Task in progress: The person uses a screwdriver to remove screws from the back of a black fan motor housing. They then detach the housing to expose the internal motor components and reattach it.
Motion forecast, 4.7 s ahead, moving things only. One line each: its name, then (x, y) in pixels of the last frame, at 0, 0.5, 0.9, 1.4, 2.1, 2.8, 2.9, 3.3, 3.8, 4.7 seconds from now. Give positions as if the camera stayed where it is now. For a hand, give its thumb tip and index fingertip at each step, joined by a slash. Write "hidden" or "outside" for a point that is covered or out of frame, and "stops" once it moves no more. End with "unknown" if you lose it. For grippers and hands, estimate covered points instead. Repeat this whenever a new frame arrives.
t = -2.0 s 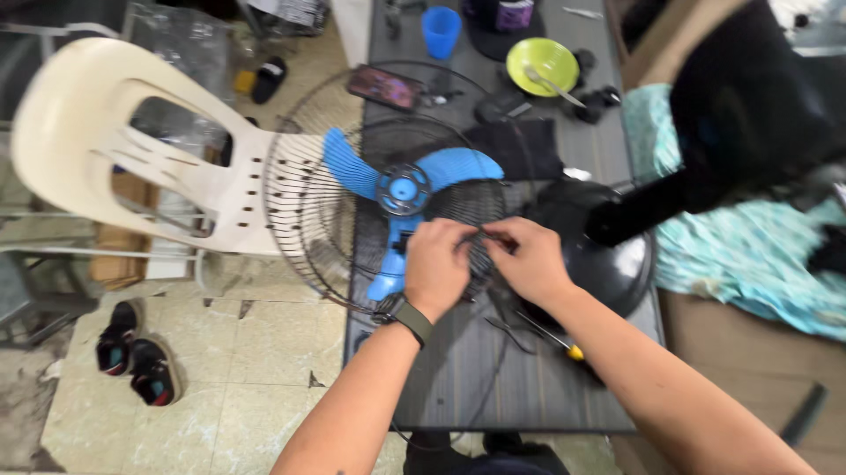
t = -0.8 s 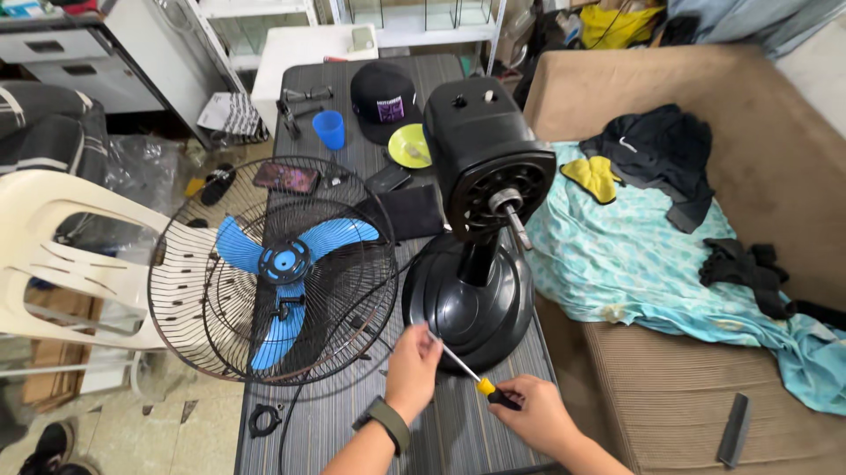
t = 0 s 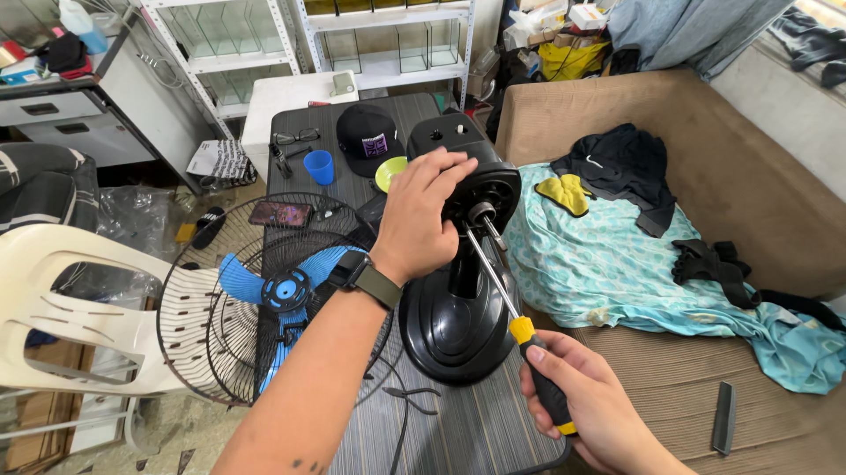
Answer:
yellow and black screwdriver: (521, 327) (514, 326) (508, 326) (506, 326) (502, 321) (502, 317) (506, 319) (505, 317) (498, 323) (495, 325)
left hand: (440, 219)/(469, 165) (463, 241)/(473, 168) (458, 241)/(469, 169) (460, 241)/(468, 171) (465, 238)/(472, 170) stops
right hand: (537, 349)/(518, 341) (530, 347)/(513, 343) (524, 352)/(508, 344) (522, 351)/(506, 344) (528, 339)/(488, 339) (540, 336)/(484, 338) (542, 339)/(492, 339) (541, 335)/(490, 344) (512, 349)/(507, 347) (501, 341)/(495, 331)

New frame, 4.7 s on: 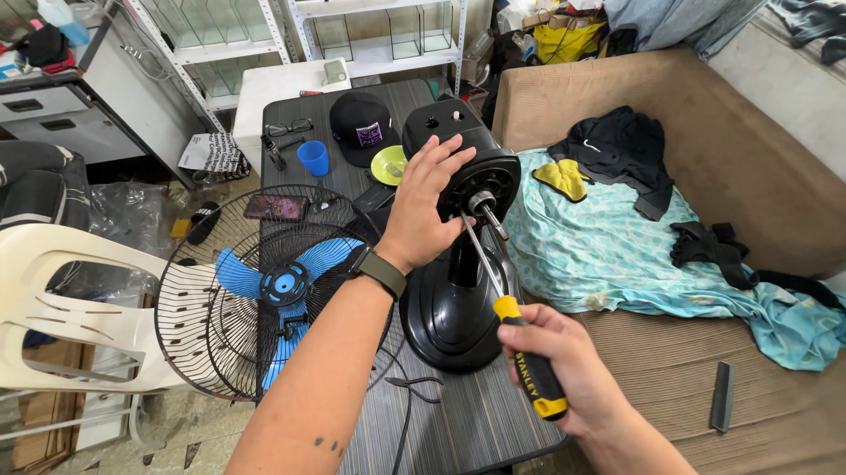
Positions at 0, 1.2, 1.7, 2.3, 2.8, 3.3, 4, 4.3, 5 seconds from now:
left hand: (472, 223)/(471, 153) (471, 224)/(470, 155) (468, 224)/(469, 157) (466, 221)/(469, 148) (484, 231)/(480, 249) (480, 228)/(486, 239) (475, 222)/(481, 229) (482, 224)/(479, 237) (482, 223)/(481, 237)
right hand: (510, 323)/(503, 314) (535, 312)/(486, 316) (529, 295)/(481, 305) (489, 296)/(490, 303) (508, 277)/(484, 288) (507, 270)/(487, 287) (510, 268)/(485, 284) (505, 270)/(484, 281) (503, 264)/(481, 278)

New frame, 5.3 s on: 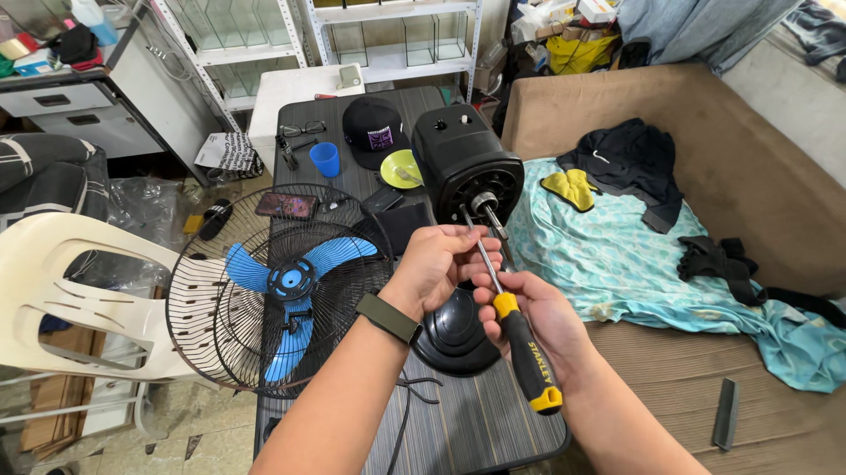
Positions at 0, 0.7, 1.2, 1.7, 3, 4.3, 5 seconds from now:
left hand: (473, 229)/(483, 232) (472, 227)/(482, 231) (484, 234)/(486, 243) (488, 236)/(487, 252) (477, 247)/(490, 246) (481, 250)/(495, 254) (489, 247)/(497, 259)
right hand: (505, 272)/(482, 283) (500, 270)/(484, 294) (502, 267)/(492, 288) (506, 280)/(487, 291) (541, 321)/(493, 325) (542, 328)/(494, 327) (538, 328)/(494, 325)

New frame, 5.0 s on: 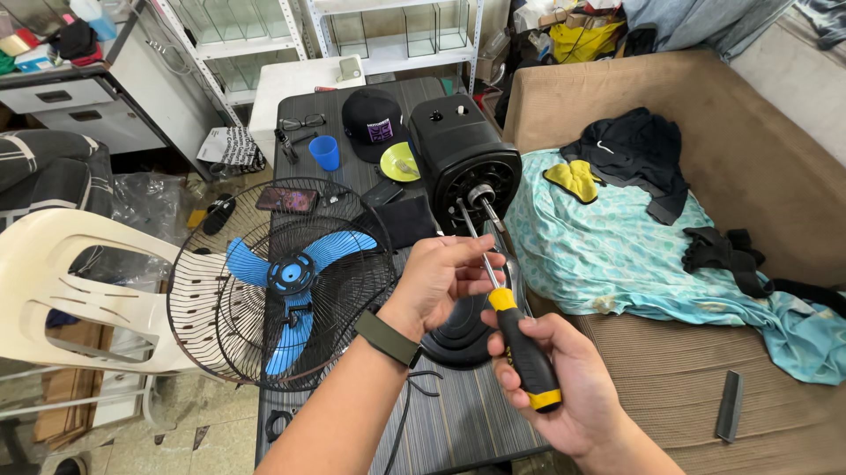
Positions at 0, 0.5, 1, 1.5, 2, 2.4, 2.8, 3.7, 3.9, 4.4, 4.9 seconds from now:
yellow and black screwdriver: (501, 300) (502, 301) (500, 296) (503, 297) (507, 303) (497, 338) (423, 379) (374, 407) (377, 401) (440, 359) (583, 324)
small metal screw: (459, 201) (459, 201) (459, 201) (459, 201) (462, 201) (424, 234) hidden hidden hidden hidden hidden
small metal screw: hidden hidden hidden hidden hidden hidden hidden hidden hidden (351, 295) (529, 226)
left hand: (483, 239)/(491, 251) (482, 241)/(487, 249) (480, 233)/(483, 244) (453, 209)/(467, 218) (446, 202)/(463, 208) (412, 231)/(426, 236) (319, 349)/(327, 349) (305, 413)/(303, 416) (301, 415)/(305, 416) (361, 309)/(366, 299) (534, 248)/(542, 245)
right hand: (531, 321)/(487, 318) (534, 319)/(486, 317) (523, 313)/(500, 327) (532, 315)/(493, 316) (536, 322)/(499, 321) (521, 360)/(496, 354) (439, 392)/(430, 384) (379, 420)/(384, 400) (382, 413)/(387, 394) (446, 381)/(442, 367) (610, 359)/(593, 330)

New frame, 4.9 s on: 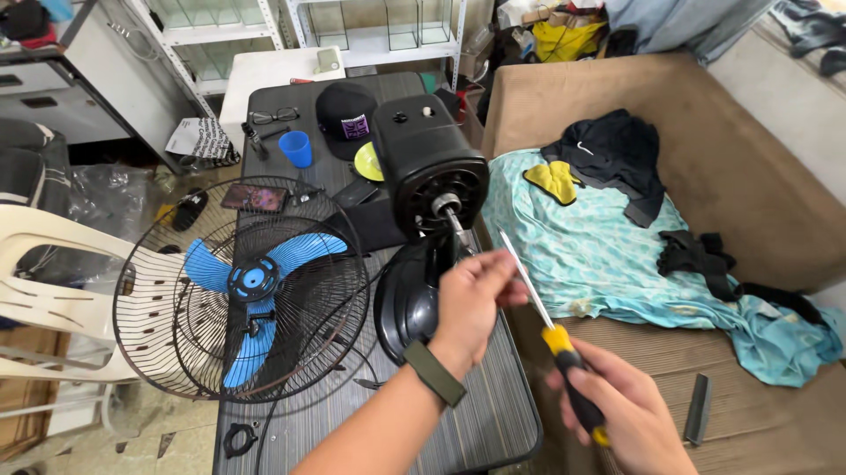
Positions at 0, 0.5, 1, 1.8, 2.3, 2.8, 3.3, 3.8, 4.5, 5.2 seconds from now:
yellow and black screwdriver: (555, 338) (525, 304) (524, 300) (527, 293) stops
small metal screw: (502, 235) (474, 204) (473, 202) hidden hidden hidden hidden hidden hidden hidden
left hand: (505, 260)/(514, 256) (479, 234)/(486, 226) (481, 236)/(486, 223) (499, 250)/(496, 239) (497, 246)/(504, 248) (506, 243)/(503, 254) (493, 243)/(505, 240) (499, 243)/(504, 257) stops
right hand: (581, 375)/(565, 344) (548, 335)/(527, 308) (547, 330)/(526, 305) (544, 324)/(528, 300) (539, 341)/(542, 288) (546, 340)/(530, 306) (573, 325)/(522, 311) (531, 356)/(530, 299) (537, 355)/(534, 309) (547, 345)/(529, 308)

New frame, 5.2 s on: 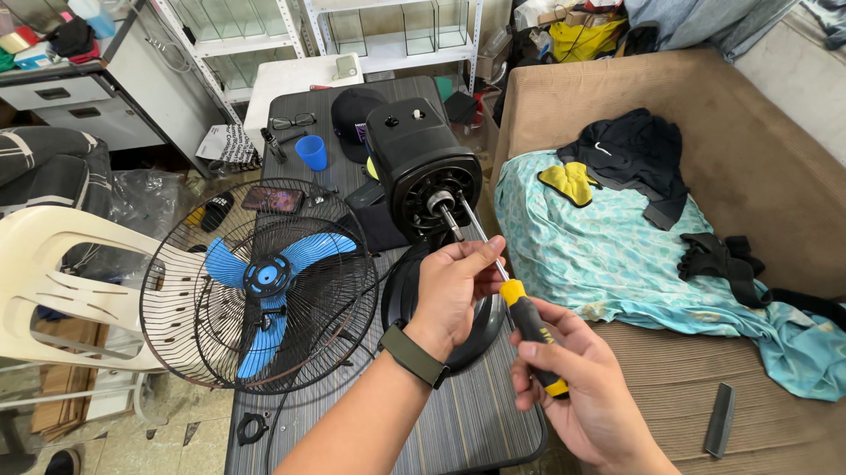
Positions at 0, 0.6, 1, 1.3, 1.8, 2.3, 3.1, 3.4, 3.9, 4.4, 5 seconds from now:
left hand: (495, 240)/(494, 252) (490, 236)/(494, 246) (481, 236)/(491, 238) (493, 237)/(492, 245) (478, 238)/(495, 235) (480, 237)/(494, 236) (475, 236)/(493, 238) (485, 233)/(490, 239) (491, 231)/(493, 245) (476, 236)/(496, 234) (480, 238)/(496, 236)
right hand: (535, 343)/(521, 307) (552, 322)/(514, 310) (555, 316)/(515, 309) (546, 321)/(519, 295) (555, 316)/(510, 308) (560, 309)/(504, 306) (555, 310)/(512, 308) (551, 313)/(519, 315) (553, 309)/(511, 305) (554, 311)/(504, 308) (558, 310)/(513, 308)

